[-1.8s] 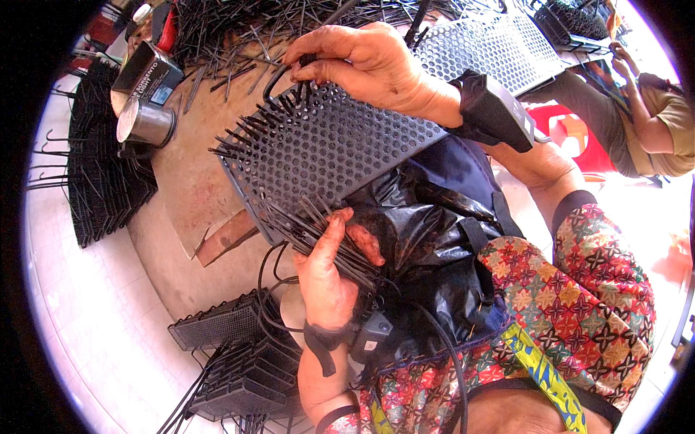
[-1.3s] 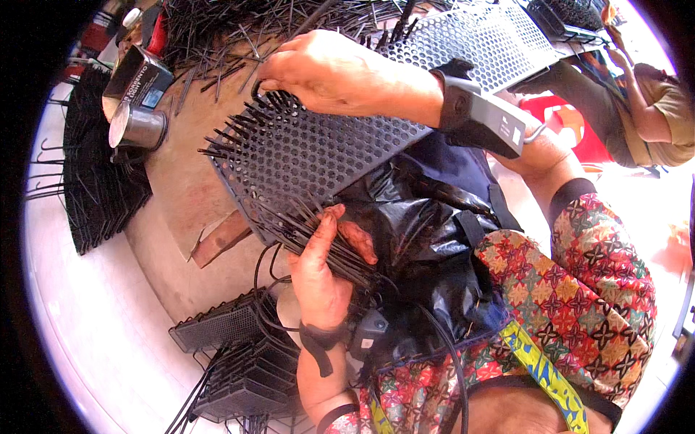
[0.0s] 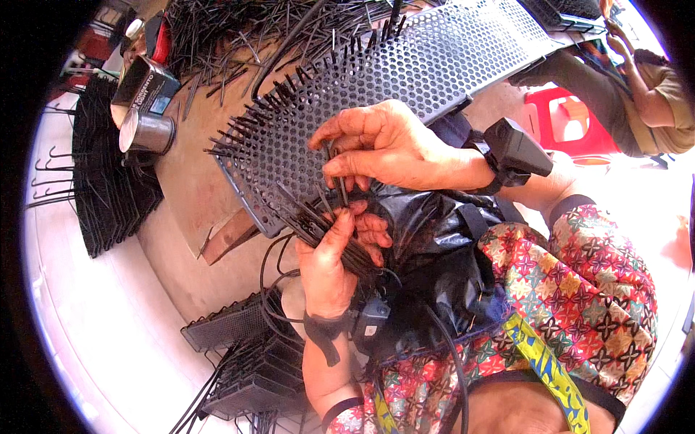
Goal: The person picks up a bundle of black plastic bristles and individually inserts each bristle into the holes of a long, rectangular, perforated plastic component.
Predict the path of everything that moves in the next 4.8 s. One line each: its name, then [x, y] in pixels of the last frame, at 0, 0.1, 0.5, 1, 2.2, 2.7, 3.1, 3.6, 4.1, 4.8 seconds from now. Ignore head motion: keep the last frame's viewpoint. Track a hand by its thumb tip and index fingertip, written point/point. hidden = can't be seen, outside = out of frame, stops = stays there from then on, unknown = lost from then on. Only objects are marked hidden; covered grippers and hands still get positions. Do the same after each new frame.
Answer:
bundle of black plastic bristles: [329, 235] [333, 227] [329, 233] [329, 236] [327, 229] [328, 229] [297, 243] [282, 252] [289, 253] [289, 256]
few black plastic bristles: [339, 179] [345, 153] [321, 56] [304, 78] [291, 88] hidden hidden hidden hidden hidden
few black plastic bristles: hidden hidden hidden hidden hidden [310, 196] [256, 123] [227, 145] [224, 151] [228, 146]
left hand: [343, 213]/[360, 203] [344, 204]/[362, 198] [330, 207]/[351, 201] [333, 210]/[353, 204] [339, 210]/[357, 199] [355, 217]/[365, 204] [297, 214]/[308, 201] [279, 221]/[280, 199] [290, 221]/[284, 201] [293, 226]/[284, 205]
right hand: [332, 161]/[316, 143] [347, 120]/[334, 103] [327, 44]/[318, 27] [310, 69]/[303, 63] [298, 93]/[304, 83] [292, 181]/[293, 179] [255, 83]/[249, 81] [229, 127]/[222, 120] [219, 135]/[214, 130] [223, 127]/[214, 126]

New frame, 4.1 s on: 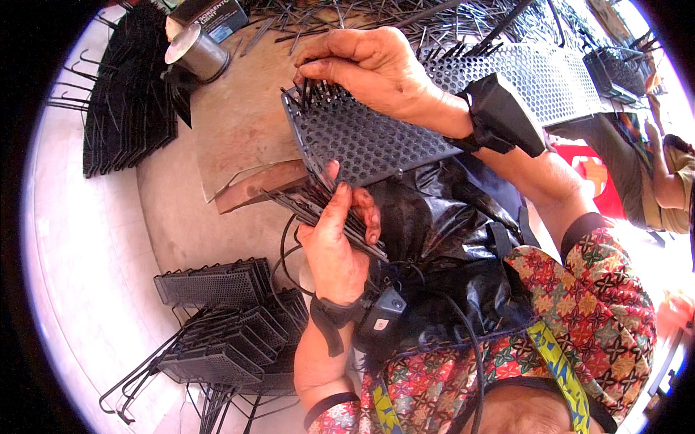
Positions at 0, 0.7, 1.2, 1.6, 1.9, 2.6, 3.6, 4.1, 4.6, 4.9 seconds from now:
bundle of black plastic bristles: [328, 220] [328, 223] [330, 225] [331, 221] [329, 220] [347, 221] stops
few black plastic bristles: hidden hidden hidden hidden hidden [374, 167] [323, 81] [312, 84] [300, 88] [294, 91]
left hand: [343, 186]/[337, 166] [345, 192]/[336, 170] [342, 193]/[336, 171] [339, 190]/[335, 168] [339, 191]/[341, 171] [357, 187]/[374, 181] [355, 193]/[374, 189] [353, 189]/[369, 178] [353, 191]/[370, 180] [357, 189]/[375, 178]
right hand: [308, 71]/[302, 65] [315, 65]/[303, 61] [307, 92]/[306, 84] [291, 97]/[295, 84] [293, 101]/[290, 86] [363, 136]/[367, 142] [328, 64]/[330, 59] [316, 76]/[318, 67] [302, 86]/[307, 71] [307, 96]/[316, 76]

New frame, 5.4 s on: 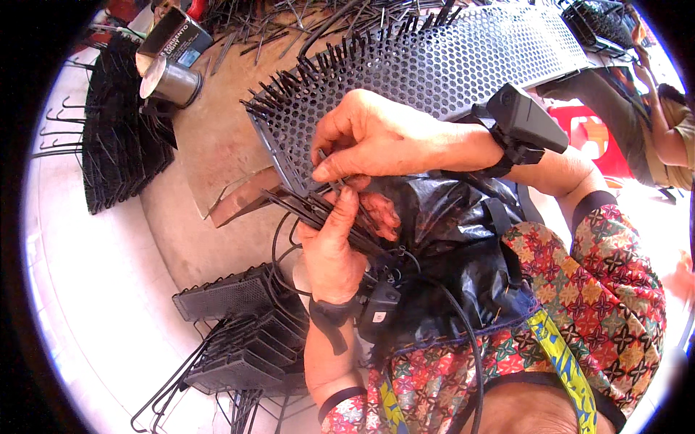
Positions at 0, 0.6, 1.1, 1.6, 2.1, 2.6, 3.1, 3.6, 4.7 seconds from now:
bundle of black plastic bristles: [332, 224] [321, 220] [322, 219] [324, 219] [333, 220] [335, 215] [348, 214] [341, 206] [339, 203]
few black plastic bristles: [330, 180] [321, 57] [300, 73] [280, 78] [283, 83] [267, 96] hidden hidden hidden
black plastic bristle: hidden hidden hidden hidden hidden hidden [326, 188] [308, 122] hidden
left hand: [345, 192]/[367, 181] [316, 186]/[341, 171] [317, 184]/[341, 171] [322, 186]/[345, 172] [332, 184]/[354, 171] [343, 187]/[364, 174] [381, 206]/[401, 189] [358, 184]/[373, 177] [339, 179]/[371, 178]
right hand: [325, 179]/[332, 173] [321, 26]/[326, 27] [299, 62]/[302, 50] [288, 69]/[279, 59] [295, 75]/[299, 66] [290, 94]/[288, 79] [314, 178]/[310, 172] [306, 78]/[304, 79] [270, 111]/[267, 104]

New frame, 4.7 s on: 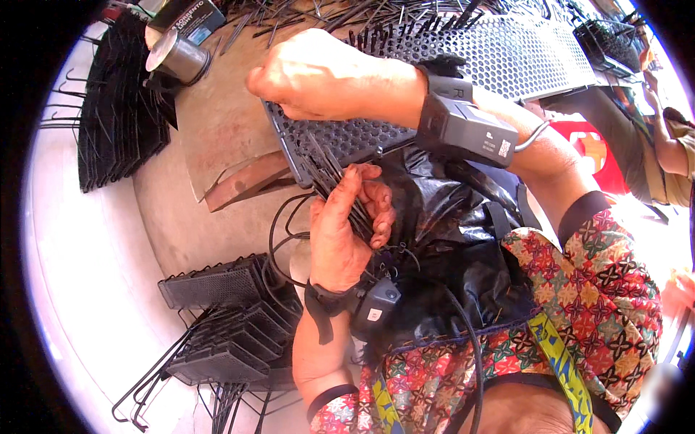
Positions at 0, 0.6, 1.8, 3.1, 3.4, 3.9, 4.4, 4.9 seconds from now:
bundle of black plastic bristles: [342, 195] [356, 177] [325, 205] [326, 209] [329, 209] [331, 209] [336, 211] [354, 208]
left hand: [345, 171]/[377, 172] [373, 167]/[395, 167] [326, 169]/[347, 156] [319, 167]/[350, 156] [324, 169]/[353, 156] [326, 169]/[355, 159] [330, 170]/[360, 160] [364, 188]/[400, 179]
right hand: [279, 95]/[277, 87] [320, 131]/[331, 132] [266, 100]/[282, 88] [303, 36]/[303, 19] [296, 46]/[297, 28] [289, 66]/[288, 57] [272, 82]/[279, 68] [312, 165]/[320, 163]

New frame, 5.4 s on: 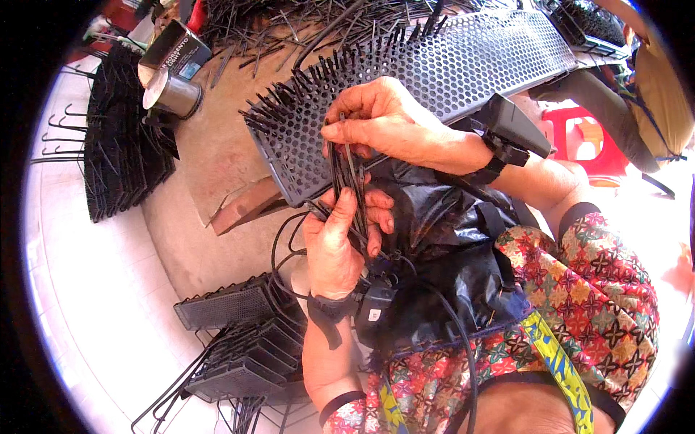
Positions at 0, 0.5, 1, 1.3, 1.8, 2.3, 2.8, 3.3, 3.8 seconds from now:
bundle of black plastic bristles: [347, 212] [345, 212] [339, 208] [342, 209] [343, 210] [341, 208] [324, 217] [304, 222] [311, 223]
few black plastic bristles: [335, 163] [334, 136] [305, 87] [299, 93] [278, 104] hidden hidden hidden hidden
black plastic bristle: hidden hidden hidden hidden hidden hidden [325, 101] [299, 68] [293, 95]
left hand: [343, 189]/[365, 178] [342, 189]/[364, 176] [333, 188]/[351, 181] [334, 189]/[353, 182] [337, 189]/[355, 182] [333, 189]/[353, 178] [321, 188]/[330, 176] [286, 197]/[276, 179] [295, 201]/[294, 191]
right hand: [327, 135]/[328, 134] [332, 94]/[333, 100] [309, 64]/[302, 60] [298, 78]/[292, 72] [275, 95]/[289, 85] [291, 102]/[306, 91] [328, 56]/[329, 58] [301, 57]/[304, 47] [311, 109]/[306, 96]

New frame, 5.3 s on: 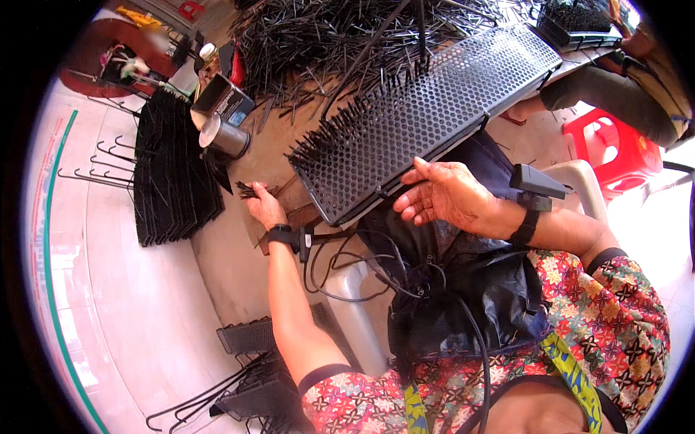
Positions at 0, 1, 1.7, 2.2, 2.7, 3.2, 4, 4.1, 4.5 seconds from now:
bundle of black plastic bristles: [249, 192] [280, 184] [258, 186] [379, 218] [382, 228] [396, 241] [375, 254] [355, 251] [345, 253]
few black plastic bristles: hidden hidden hidden hidden [409, 198] [405, 218] [409, 166] [398, 135] [375, 115]
left hand: [257, 176]/[255, 178] [285, 190]/[278, 190] [281, 182]/[278, 187] [400, 217]/[402, 220] [385, 223]/[390, 214] [409, 232]/[412, 227] [372, 236]/[386, 234] [355, 240]/[365, 236] [345, 243]/[354, 238]
right hand: [419, 153]/[408, 179] [418, 181]/[415, 190] [394, 161]/[386, 165] [403, 189]/[402, 191] [402, 182]/[397, 175] [400, 213]/[401, 204] [404, 138]/[404, 138] [399, 109]/[397, 109] [375, 103]/[368, 93]

